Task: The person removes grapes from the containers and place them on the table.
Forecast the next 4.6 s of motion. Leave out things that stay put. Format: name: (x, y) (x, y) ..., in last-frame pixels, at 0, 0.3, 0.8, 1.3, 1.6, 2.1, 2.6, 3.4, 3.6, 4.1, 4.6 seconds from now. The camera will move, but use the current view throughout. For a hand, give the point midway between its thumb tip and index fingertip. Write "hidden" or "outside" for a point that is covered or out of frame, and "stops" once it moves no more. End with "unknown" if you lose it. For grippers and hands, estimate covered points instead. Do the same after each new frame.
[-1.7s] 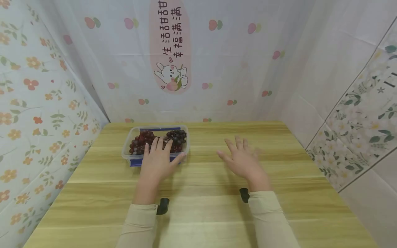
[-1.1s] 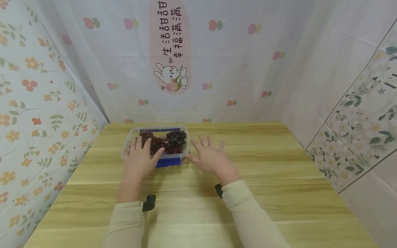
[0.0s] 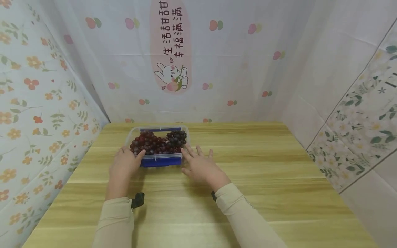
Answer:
small black grape bunch: (177, 137) (177, 137) (177, 137) (171, 137) (169, 139) hidden hidden (176, 128) (178, 119) (191, 113) (209, 120)
right hand: (183, 159) (183, 160) (183, 154) (177, 140) (170, 141) (169, 144) (175, 145) (177, 124) (182, 116) (196, 109) (211, 115)

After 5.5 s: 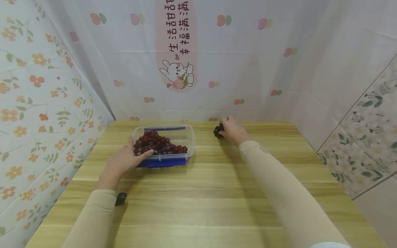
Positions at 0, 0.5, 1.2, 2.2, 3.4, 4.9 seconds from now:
right hand: (223, 130) (218, 132) (218, 125) (174, 141) (174, 150) (171, 146)

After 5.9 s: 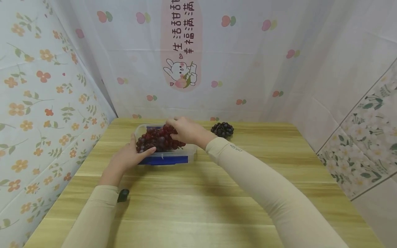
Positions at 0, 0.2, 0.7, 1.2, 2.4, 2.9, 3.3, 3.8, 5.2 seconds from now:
red grape bunch: (171, 137) (169, 133) (171, 123) (182, 115) (248, 99) (260, 107) (267, 117) (272, 131) (263, 134)
right hand: (170, 131) (170, 127) (175, 116) (188, 108) (255, 91) (269, 99) (277, 110) (279, 123) (279, 124)

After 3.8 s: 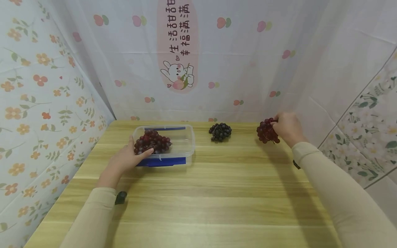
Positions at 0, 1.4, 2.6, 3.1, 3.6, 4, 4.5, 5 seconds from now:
red grape bunch: (268, 131) (259, 134) (254, 135) stops
right hand: (276, 123) (276, 124) (240, 112) (203, 121) (165, 141) (148, 152) (154, 151) (154, 148)

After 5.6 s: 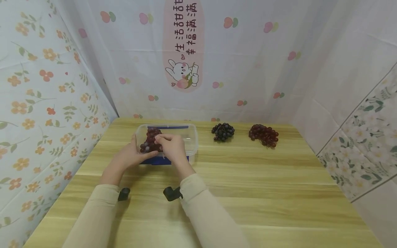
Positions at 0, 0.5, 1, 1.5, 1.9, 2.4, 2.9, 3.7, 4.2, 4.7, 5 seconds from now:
red and purple grape bunch: (151, 144) (153, 143) (163, 143) (164, 143) (164, 142) (166, 143) (165, 139) (166, 128) (178, 118) (199, 112) (215, 115)
right hand: (156, 137) (159, 134) (173, 136) (173, 144) (174, 147) (174, 143) (172, 134) (177, 118) (193, 109) (218, 104) (235, 108)

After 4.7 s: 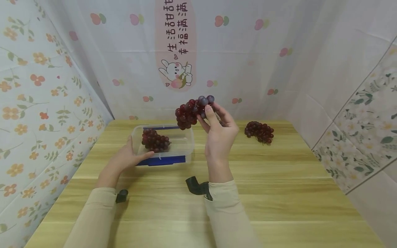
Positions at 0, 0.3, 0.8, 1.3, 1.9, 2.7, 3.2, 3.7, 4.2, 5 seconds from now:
red and purple grape bunch: (192, 112) (208, 114) (230, 128) (230, 143) (222, 153) (216, 156) (210, 155) (217, 152) (221, 152) (211, 150)
right hand: (210, 103) (227, 106) (246, 118) (241, 131) (231, 141) (226, 147) (216, 151) (227, 147) (231, 149) (211, 150)

